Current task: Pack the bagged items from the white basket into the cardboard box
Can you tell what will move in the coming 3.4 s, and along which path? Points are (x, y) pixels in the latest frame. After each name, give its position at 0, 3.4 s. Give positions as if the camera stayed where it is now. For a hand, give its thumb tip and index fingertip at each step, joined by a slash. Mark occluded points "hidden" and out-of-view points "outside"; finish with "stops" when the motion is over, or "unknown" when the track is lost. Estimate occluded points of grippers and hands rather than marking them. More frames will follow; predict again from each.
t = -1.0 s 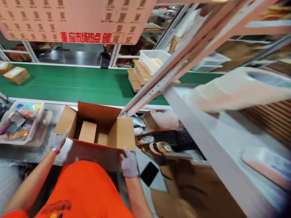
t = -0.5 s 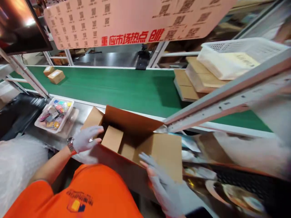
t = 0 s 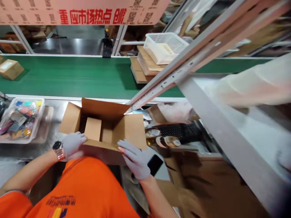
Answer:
open cardboard box: (104, 128) (94, 122)
left hand: (78, 143)/(86, 143) (97, 129)/(89, 116)
right hand: (123, 154)/(117, 149) (102, 145)/(106, 135)

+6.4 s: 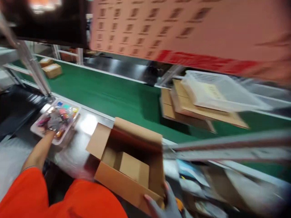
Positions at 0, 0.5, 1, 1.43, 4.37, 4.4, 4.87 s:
open cardboard box: hidden (107, 144) (101, 135) stops
small barcode label: hidden hidden (204, 204) outside outside outside outside

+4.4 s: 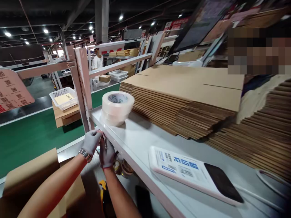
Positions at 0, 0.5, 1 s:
left hand: (104, 131)/(101, 137) (103, 139)/(105, 143) (92, 153)/(94, 140)

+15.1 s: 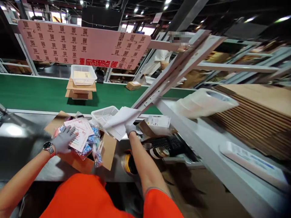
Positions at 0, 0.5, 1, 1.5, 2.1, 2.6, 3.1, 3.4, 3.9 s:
bunch of colorful bagged items: (86, 140) (86, 140) (86, 140) (86, 140) (86, 140) (83, 136) (82, 136) (83, 137) (79, 133)
white paper sheet: hidden (112, 126) (118, 129) stops
pink printed leaflet: (79, 133) (79, 133) (79, 133) (79, 135) (83, 135) (106, 123) (113, 125) (117, 126) (112, 124)
left hand: (70, 149)/(77, 134) (67, 148)/(74, 138) (70, 151)/(74, 137) (73, 148)/(81, 134) (74, 146)/(71, 130) (74, 145)/(71, 130) (69, 145)/(68, 130) (73, 146)/(70, 132) unknown

